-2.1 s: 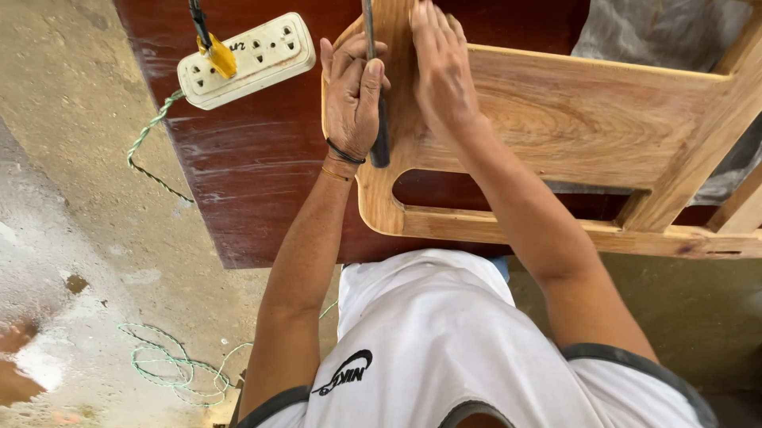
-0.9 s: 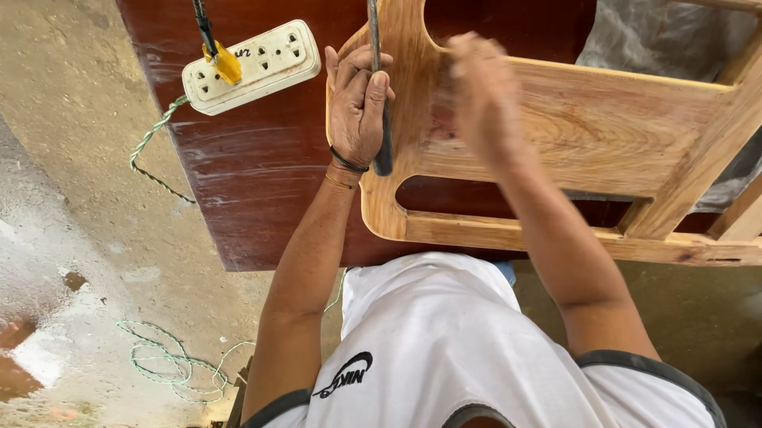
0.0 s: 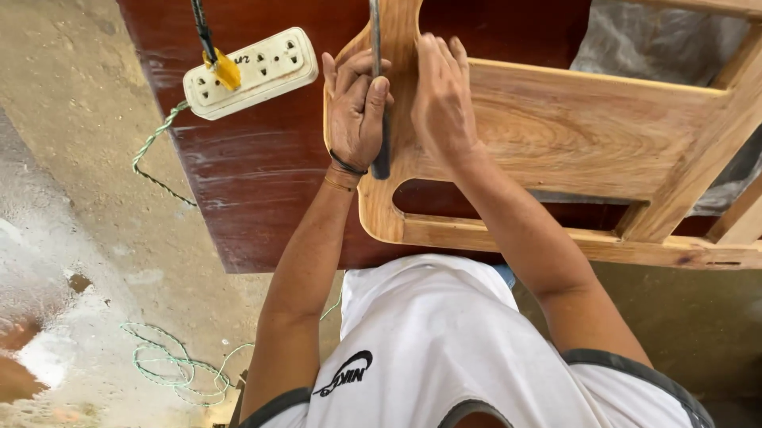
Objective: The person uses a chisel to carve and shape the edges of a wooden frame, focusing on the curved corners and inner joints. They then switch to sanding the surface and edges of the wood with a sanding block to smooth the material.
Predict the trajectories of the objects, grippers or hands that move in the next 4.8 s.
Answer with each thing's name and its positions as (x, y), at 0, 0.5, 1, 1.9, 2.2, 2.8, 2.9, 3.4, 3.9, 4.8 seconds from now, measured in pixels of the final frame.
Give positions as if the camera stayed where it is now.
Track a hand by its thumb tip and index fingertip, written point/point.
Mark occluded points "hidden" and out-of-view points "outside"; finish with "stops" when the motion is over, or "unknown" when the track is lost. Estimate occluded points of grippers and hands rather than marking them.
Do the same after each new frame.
chisel with dark handle: (377, 77) (376, 78) (380, 75) (385, 84) (390, 85) (611, 116) (633, 113) (638, 111) (640, 106) (665, 113)
folded reddish-brown sandpaper: hidden (423, 68) hidden hidden hidden hidden hidden (668, 68) hidden hidden
left hand: (380, 79)/(392, 104) (379, 82)/(391, 108) (382, 80)/(393, 106) (390, 84)/(399, 109) (394, 79)/(402, 105) (617, 112)/(616, 118) (641, 112)/(627, 139) (650, 109)/(631, 135) (652, 107)/(632, 133) (678, 112)/(664, 124)
right hand: (429, 67)/(419, 45) (451, 68)/(430, 41) (430, 68)/(419, 40) (549, 75)/(533, 64) (544, 93)/(531, 61) (743, 100)/(736, 79) (747, 108)/(741, 85) (747, 97)/(739, 81) outside outside

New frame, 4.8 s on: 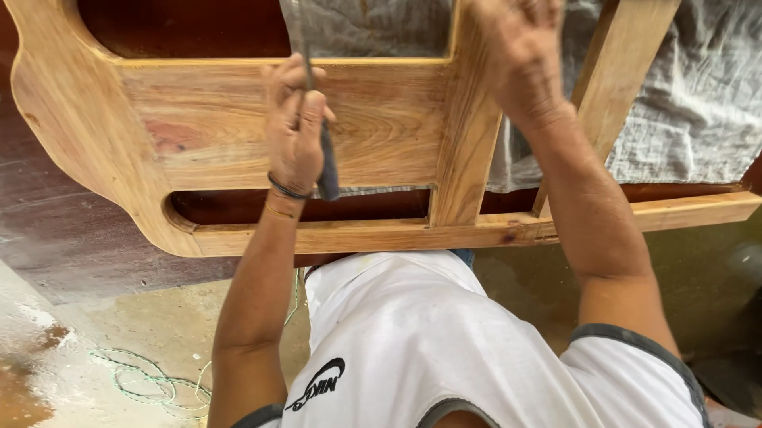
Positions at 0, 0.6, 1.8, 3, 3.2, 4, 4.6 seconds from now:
chisel with dark handle: (313, 97) (517, 125) (492, 83) (509, 61) (520, 52) (541, 59) (487, 97)
left hand: (317, 96)/(332, 109) (478, 116)/(475, 73) (476, 3)/(458, 9) outside outside (466, 6)/outside outside/(428, 20)
right hand: (503, 22)/outside (505, 162)/(507, 130) (508, 103)/(488, 86) (526, 77)/(504, 42) (541, 65)/(514, 33) (547, 93)/(530, 62) (492, 121)/(491, 85)

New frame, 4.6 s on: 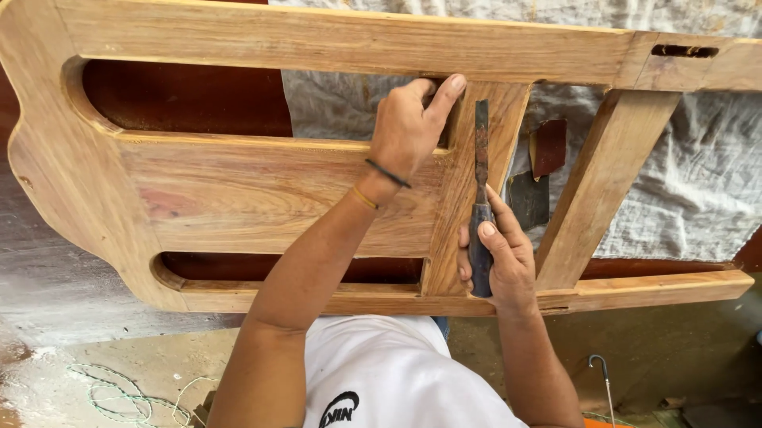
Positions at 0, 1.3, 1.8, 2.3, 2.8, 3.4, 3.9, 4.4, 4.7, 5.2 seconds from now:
chisel with dark handle: (481, 199) (443, 199) (440, 196) (440, 193) (442, 192) (448, 183) (458, 183) (458, 191) (459, 184) (485, 178)
left hand: (460, 83)/(427, 122) (457, 114)/(451, 115) (458, 109)/(451, 113) (456, 107)/(449, 112) (458, 108)/(452, 112) (459, 101)/(450, 116) (460, 101)/(454, 113) (463, 107)/(455, 119) (462, 99)/(454, 114) (464, 94)/(448, 117)
right hand: (485, 226)/(487, 184) (442, 222)/(449, 177) (437, 217)/(447, 173) (437, 215)/(449, 172) (439, 214)/(451, 171) (443, 208)/(457, 164) (455, 208)/(467, 162) (455, 215)/(469, 170) (457, 209)/(468, 163) (490, 204)/(488, 157)

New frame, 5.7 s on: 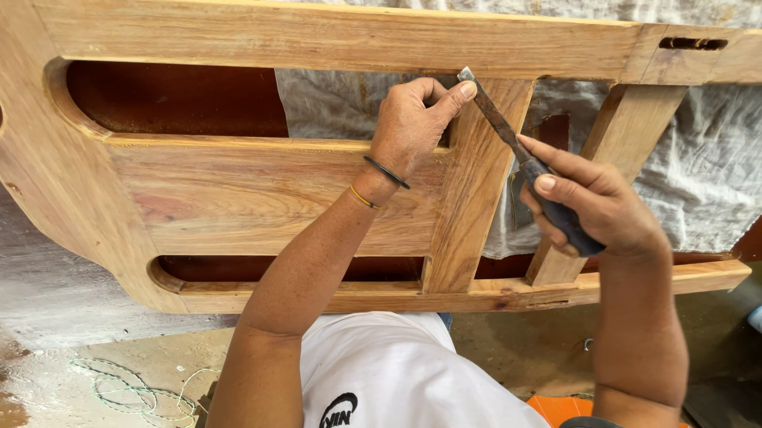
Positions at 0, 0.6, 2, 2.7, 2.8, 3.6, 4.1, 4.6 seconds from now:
chisel with dark handle: (526, 160) (538, 137) (510, 138) (518, 146) (516, 145) (500, 143) (525, 147) (528, 152)
left hand: (470, 86)/(441, 119) (453, 106)/(435, 121) (443, 89)/(445, 102) (449, 91)/(451, 104) (448, 90)/(450, 103) (427, 92)/(430, 100) (457, 93)/(456, 104) (460, 95)/(459, 108)
right hand: (543, 186)/(520, 136) (558, 156)/(514, 113) (533, 159)/(494, 118) (537, 168)/(501, 123) (536, 167)/(500, 124) (517, 163)/(481, 119) (544, 168)/(509, 126) (544, 172)/(510, 127)

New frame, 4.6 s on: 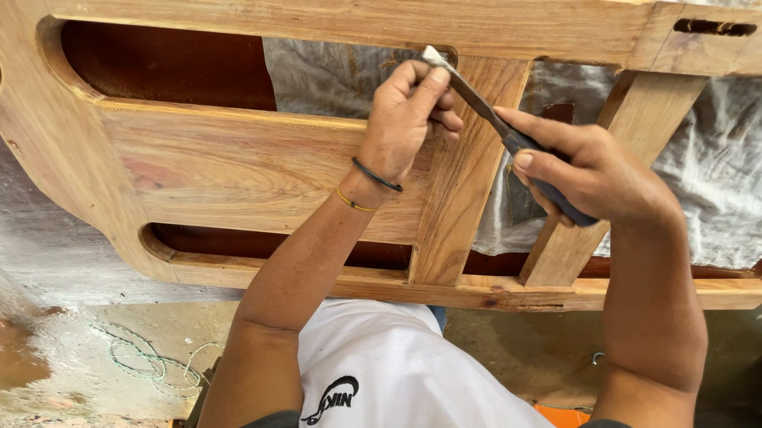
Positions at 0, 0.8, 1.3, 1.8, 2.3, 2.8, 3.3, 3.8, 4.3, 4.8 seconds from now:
chisel with dark handle: (507, 134) (526, 129) (512, 127) (523, 131) (507, 121) (595, 111) (523, 165) (458, 176) (403, 161) (426, 163)
left hand: (441, 70)/(441, 84) (457, 67)/(447, 84) (439, 67)/(437, 84) (455, 65)/(444, 82) (435, 62)/(428, 78) (465, 125)/(418, 47) (443, 58)/(430, 92) (417, 87)/(439, 60) (434, 98)/(438, 73) (439, 98)/(441, 72)
right hand: (522, 156)/(491, 107) (542, 152)/(508, 103) (528, 149)/(495, 100) (538, 155)/(514, 105) (521, 143)/(491, 98) (600, 161)/(598, 87) (539, 202)/(534, 148) (453, 209)/(470, 159) (386, 183)/(420, 145) (415, 190)/(439, 147)

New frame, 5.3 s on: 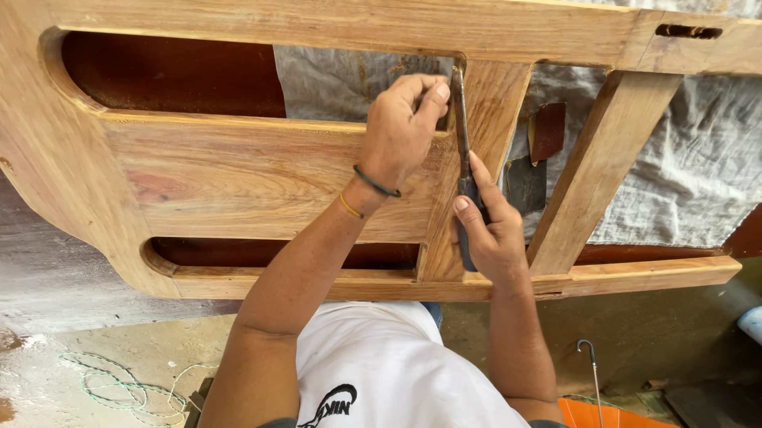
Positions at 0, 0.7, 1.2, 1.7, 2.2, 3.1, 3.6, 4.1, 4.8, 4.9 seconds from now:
chisel with dark handle: (464, 169) (463, 174) (472, 170) (481, 166) (494, 157) (567, 175) (554, 189) (543, 198) (451, 216) (449, 213)
left hand: (442, 88)/(449, 97) (447, 65)/(429, 96) (464, 82)/(456, 94) (467, 79)/(458, 90) (467, 75)/(460, 86) (493, 144)/(477, 66) (441, 104)/(407, 24) (472, 152)/(464, 105) (453, 161)/(446, 125) (451, 157)/(447, 124)
right hand: (462, 201)/(471, 156) (464, 201)/(471, 156) (477, 190)/(476, 145) (488, 183)/(484, 139) (503, 176)/(493, 131) (571, 211)/(574, 160) (557, 222)/(563, 173) (546, 234)/(553, 183) (458, 236)/(456, 194) (455, 232)/(457, 190)

